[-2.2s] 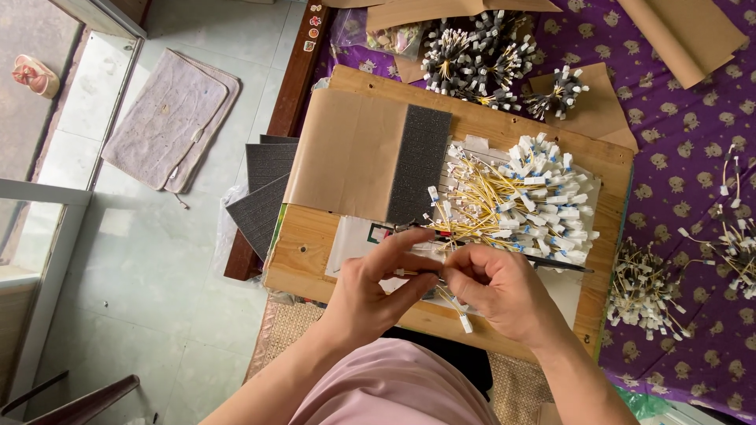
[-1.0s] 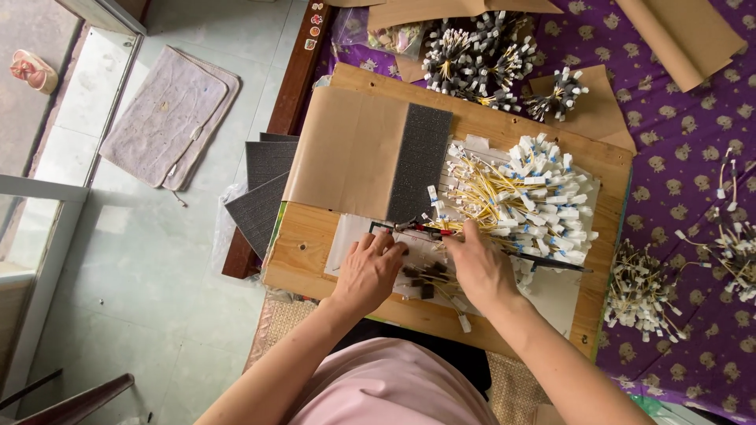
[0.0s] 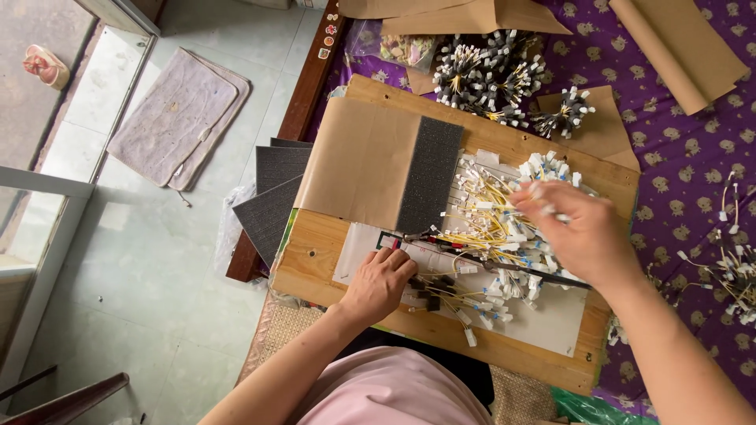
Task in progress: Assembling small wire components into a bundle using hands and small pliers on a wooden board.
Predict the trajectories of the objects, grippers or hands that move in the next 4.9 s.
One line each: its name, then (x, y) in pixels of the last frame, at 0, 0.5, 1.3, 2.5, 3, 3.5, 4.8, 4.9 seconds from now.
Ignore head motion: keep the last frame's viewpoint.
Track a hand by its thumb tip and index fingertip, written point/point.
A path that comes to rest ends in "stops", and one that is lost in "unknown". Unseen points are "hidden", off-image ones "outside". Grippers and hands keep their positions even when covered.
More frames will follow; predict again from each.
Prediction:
small bunch of yellow wires with white connectors: (532, 207) (501, 241) (466, 235) (474, 239) (475, 240) (483, 238) (486, 241) (499, 240)
small dark foam pad: hidden hidden hidden hidden hidden (407, 169) (444, 245) (447, 244)
left hand: (405, 274)/(410, 274) (424, 239)/(422, 232) (417, 276)/(417, 271) (436, 138)/(423, 106) (437, 136)/(423, 113) (393, 175)/(392, 159) (434, 263)/(448, 281) (427, 247)/(457, 258)
right hand: (525, 212)/(516, 199) (486, 226)/(480, 221) (440, 238)/(438, 231) (445, 245)/(445, 241) (446, 246)/(447, 241) (456, 247)/(452, 236) (460, 243)/(464, 255) (465, 248)/(468, 257)

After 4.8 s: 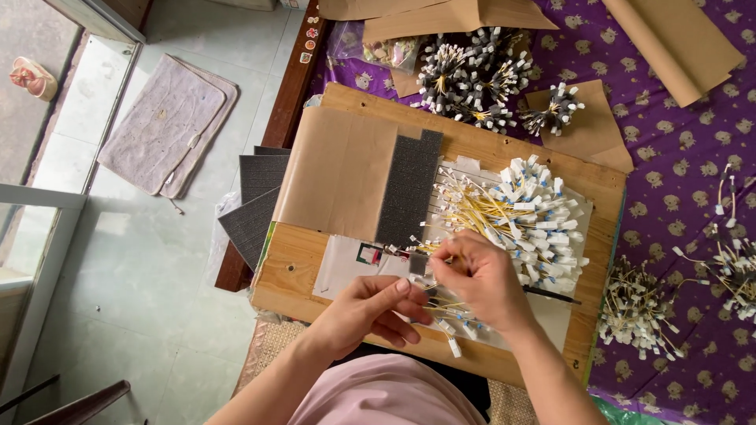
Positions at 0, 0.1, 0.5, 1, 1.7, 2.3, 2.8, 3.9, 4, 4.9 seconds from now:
small bunch of yellow wires with white connectors: (461, 260) (471, 261) (465, 273) (452, 290) (482, 281) (508, 256) (486, 253) (453, 259) (451, 260) (465, 264)
small dark foam pad: (418, 264) (419, 265) (414, 281) (404, 284) (419, 291) hidden hidden hidden hidden hidden
small dark foam pad: (432, 137) (432, 137) (432, 137) (432, 137) (432, 137) (432, 137) (438, 100) (417, 270) stops
left hand: (407, 284)/(425, 300) (397, 270)/(432, 277) (420, 293)/(418, 260) (384, 261)/(400, 245) (405, 293)/(409, 286) (444, 160)/(423, 141) (425, 106)/(418, 105) (414, 272)/(373, 212) (411, 271)/(369, 217) (405, 292)/(420, 301)
right hand: (434, 263)/(438, 275) (437, 269)/(440, 278) (429, 282)/(434, 294) (424, 291)/(423, 292) (467, 255)/(461, 230) (476, 259)/(469, 256) (456, 261)/(451, 262) (428, 268)/(427, 253) (426, 267)/(426, 253) (432, 270)/(434, 265)

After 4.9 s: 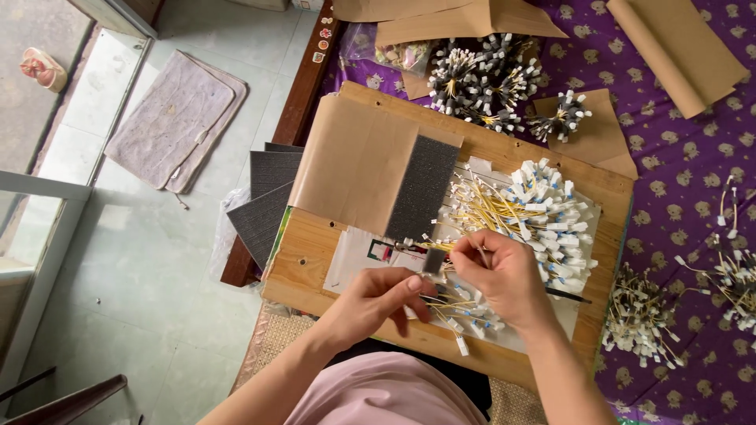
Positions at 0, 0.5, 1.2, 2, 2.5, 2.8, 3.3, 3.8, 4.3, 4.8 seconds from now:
small bunch of yellow wires with white connectors: (481, 256) (483, 261) (480, 265) (456, 256) (462, 263) (464, 265) (458, 258) (454, 262) (456, 262) (469, 279)
small dark foam pad: hidden hidden hidden hidden hidden hidden (397, 224) (429, 260) (429, 263) (435, 284)
left hand: (423, 282)/(435, 292) (439, 283)/(437, 252) (430, 284)/(423, 226) (402, 265)/(403, 257) (434, 155)/(417, 141) (435, 159)/(424, 130) (393, 230)/(388, 233) (432, 264)/(421, 271) (419, 267)/(413, 277) (431, 290)/(435, 274)
right hand: (448, 262)/(450, 257) (452, 269)/(453, 262) (452, 275)/(455, 284) (436, 258)/(427, 237) (437, 265)/(435, 222) (436, 268)/(431, 224) (448, 262)/(439, 250) (450, 266)/(436, 253) (447, 261)/(443, 259) (453, 280)/(448, 282)

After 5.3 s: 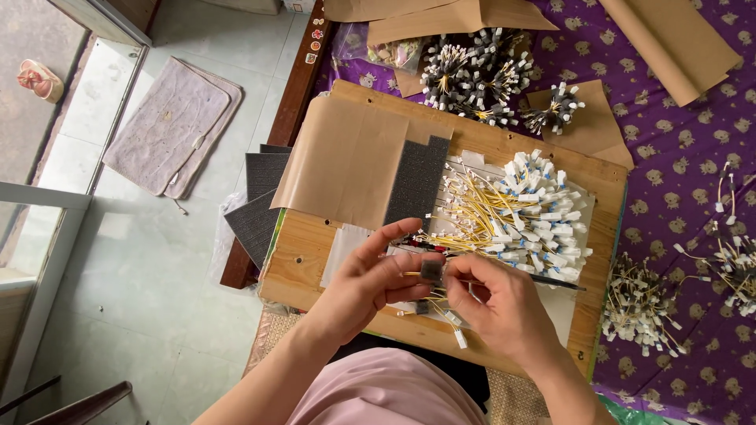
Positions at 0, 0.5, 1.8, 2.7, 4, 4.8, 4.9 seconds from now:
small bunch of yellow wires with white connectors: (463, 277) (457, 287) (485, 246) (450, 257) (460, 269) (450, 279) (448, 281)
small dark foam pad: (431, 270) (432, 288) hidden hidden hidden hidden hidden
small dark foam pad: hidden hidden (415, 154) (421, 260) (430, 267) (428, 280) (423, 282)
left hand: (407, 258)/(418, 226) (441, 299)/(441, 251) (419, 166)/(403, 138) (426, 266)/(415, 273) (431, 278)/(442, 249) (431, 294)/(428, 234) (428, 290)/(428, 248)
right hand: (449, 284)/(446, 286) (444, 287)/(443, 296) (479, 254)/(468, 254) (442, 262)/(440, 253) (449, 267)/(448, 274) (443, 279)/(439, 285) (439, 284)/(436, 294)

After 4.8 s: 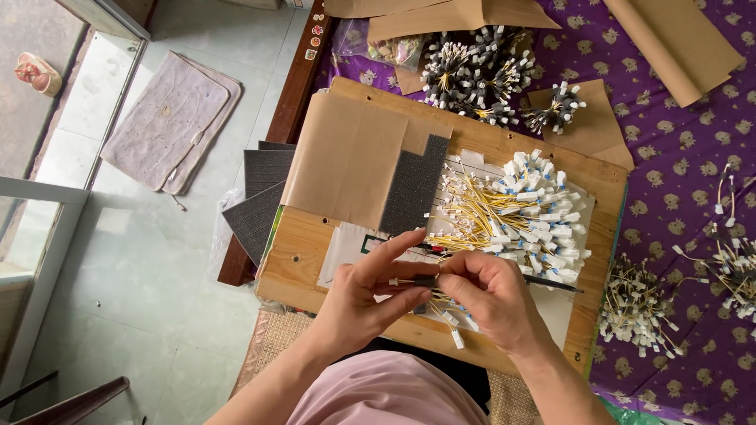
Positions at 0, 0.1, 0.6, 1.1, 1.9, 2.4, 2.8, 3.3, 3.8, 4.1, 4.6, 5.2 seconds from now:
small bunch of yellow wires with white connectors: hidden hidden hidden hidden (509, 201) (533, 212) (470, 244) (437, 255) (462, 251) (459, 252) (459, 254) (470, 252)
small dark foam pad: hidden hidden hidden hidden (405, 161) (400, 135) (349, 195) (346, 221) (417, 267) (420, 256) (423, 254) (431, 253)
left hand: (427, 295)/(424, 235) (424, 291)/(425, 248) (391, 262)/(394, 254) (408, 170)/(409, 147) (409, 173)/(395, 154) (419, 172)/(390, 139) (364, 209)/(344, 200) (351, 234)/(338, 236) (416, 275)/(411, 279) (423, 261)/(417, 266) (424, 258)/(419, 269) (417, 273)/(430, 292)
right hand: (439, 279)/(436, 285) (436, 284)/(433, 294) (491, 205)/(496, 214) (483, 209)/(486, 216) (501, 197)/(495, 195) (512, 206)/(508, 208) (447, 240)/(455, 262) (426, 259)/(428, 259) (442, 256)/(435, 256) (438, 254)/(427, 250) (438, 253)/(427, 248) (446, 252)/(449, 265)

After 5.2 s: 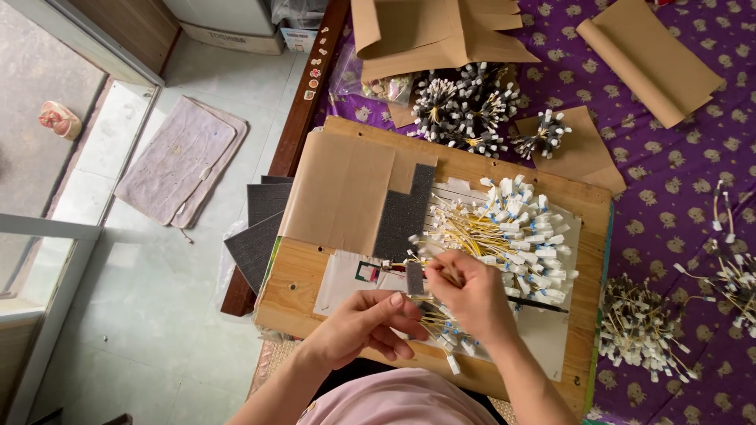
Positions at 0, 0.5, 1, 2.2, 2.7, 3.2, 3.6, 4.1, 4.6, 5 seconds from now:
small bunch of yellow wires with white connectors: (451, 275) (467, 290) (467, 301) (475, 288) (491, 286) (430, 282) (428, 275) stops
small dark foam pad: (415, 277) (426, 299) (424, 292) (424, 295) (419, 301) hidden hidden hidden hidden hidden
left hand: (401, 297)/(415, 316) (424, 301)/(421, 286) (390, 265)/(412, 254) (406, 303)/(407, 299) (397, 304)/(404, 300) (363, 225)/(365, 217) (392, 215)/(392, 190) (391, 216)/(385, 197) (383, 218)/(363, 204) (396, 205)/(369, 203)
right hand: (429, 276)/(432, 289) (444, 294)/(447, 305) (442, 305)/(441, 311) (465, 278)/(453, 293) (484, 287)/(467, 296) (407, 284)/(404, 286) (408, 275)/(409, 280) (412, 274)/(412, 277) (416, 278)/(415, 270) (417, 281)/(418, 274)

